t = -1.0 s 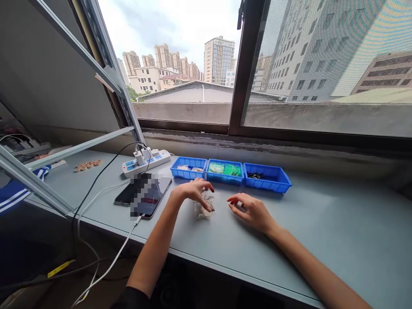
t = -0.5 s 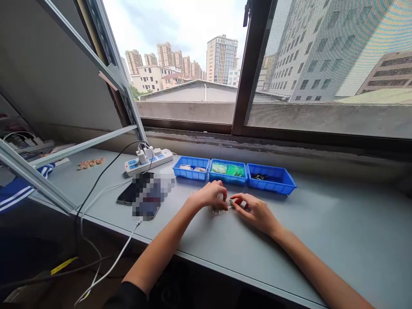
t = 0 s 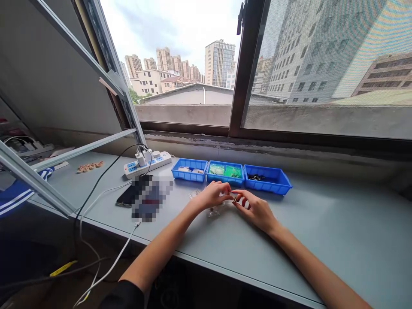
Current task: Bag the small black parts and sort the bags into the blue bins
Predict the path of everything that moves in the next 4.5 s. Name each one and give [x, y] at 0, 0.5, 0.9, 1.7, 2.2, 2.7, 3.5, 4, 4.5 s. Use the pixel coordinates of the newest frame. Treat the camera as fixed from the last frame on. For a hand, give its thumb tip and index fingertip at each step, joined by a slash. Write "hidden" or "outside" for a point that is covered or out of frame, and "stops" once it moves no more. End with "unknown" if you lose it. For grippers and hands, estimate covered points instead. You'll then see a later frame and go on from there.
small clear bag of parts: [232, 197] [234, 193] [237, 190] [192, 172] hidden hidden hidden hidden hidden
left hand: [233, 199]/[230, 196] [230, 193]/[232, 191] [237, 194]/[234, 194] [189, 166]/[191, 163] [194, 169]/[197, 164] [199, 170]/[203, 176] [213, 192]/[206, 187] [206, 178]/[205, 173] [205, 176]/[204, 175]
right hand: [235, 202]/[231, 195] [241, 195]/[238, 199] [242, 194]/[238, 197] [240, 197]/[235, 192] [239, 198]/[234, 196] [239, 199]/[233, 197] [237, 202]/[231, 201] stops

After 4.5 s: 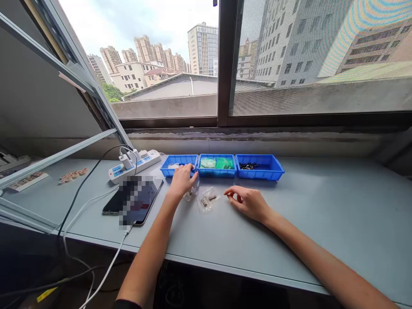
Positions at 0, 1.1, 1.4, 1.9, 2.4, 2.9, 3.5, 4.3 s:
small clear bag of dark parts: [206, 201] [206, 201] [206, 201] [206, 201] [222, 199] [223, 199] [227, 199] [227, 199]
small clear plastic bag: [190, 195] [190, 195] [190, 195] [198, 191] [221, 191] [224, 190] [229, 185] [230, 180]
left hand: [196, 172]/[195, 171] [193, 170]/[196, 169] [195, 167]/[194, 167] [203, 205]/[199, 189] [219, 197]/[219, 191] [221, 196]/[219, 193] [229, 186]/[226, 184] [225, 183]/[227, 183]
right hand: [231, 197]/[225, 197] [231, 197]/[225, 198] [229, 196]/[224, 195] [222, 216]/[210, 196] [226, 195]/[221, 187] [231, 194]/[225, 184] [234, 186]/[232, 192] [238, 183]/[233, 190]

